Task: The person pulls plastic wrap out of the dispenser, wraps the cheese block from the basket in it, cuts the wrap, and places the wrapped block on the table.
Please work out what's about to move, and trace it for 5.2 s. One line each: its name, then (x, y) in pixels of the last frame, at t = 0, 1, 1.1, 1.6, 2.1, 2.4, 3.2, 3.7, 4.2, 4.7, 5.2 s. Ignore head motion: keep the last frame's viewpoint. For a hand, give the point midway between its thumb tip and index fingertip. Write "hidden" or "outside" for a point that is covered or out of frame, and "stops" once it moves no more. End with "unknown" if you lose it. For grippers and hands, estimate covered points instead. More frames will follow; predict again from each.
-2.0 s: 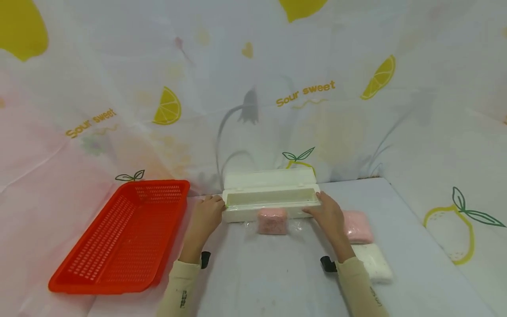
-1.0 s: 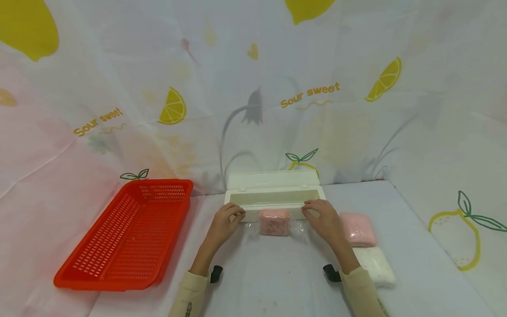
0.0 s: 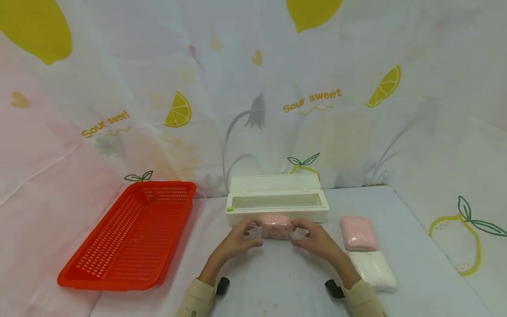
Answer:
pink cheese block in clear plastic wrap: (276, 227) (276, 229) (277, 230) (278, 244) (279, 267) (278, 270) stops
left hand: (258, 234) (256, 223) (256, 221) (263, 220) (274, 239) (277, 241) (269, 299) (272, 296) (270, 286) (270, 275) (273, 279)
right hand: (287, 237) (289, 236) (289, 239) (290, 265) (286, 293) (282, 300) (286, 289) (281, 299) (277, 291) (279, 277) (278, 275)

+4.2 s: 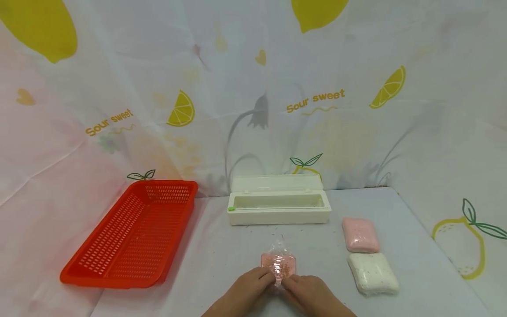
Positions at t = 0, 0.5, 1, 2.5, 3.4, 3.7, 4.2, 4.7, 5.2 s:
pink cheese block in clear plastic wrap: (279, 271) (279, 272) (280, 272) (277, 259) stops
left hand: (272, 286) (272, 275) (274, 280) (270, 270) (265, 268) (265, 270) (269, 276) (269, 268) (273, 268)
right hand: (278, 291) (280, 277) (280, 276) (307, 255) (293, 269) (287, 282) (276, 279) (278, 269) (276, 263)

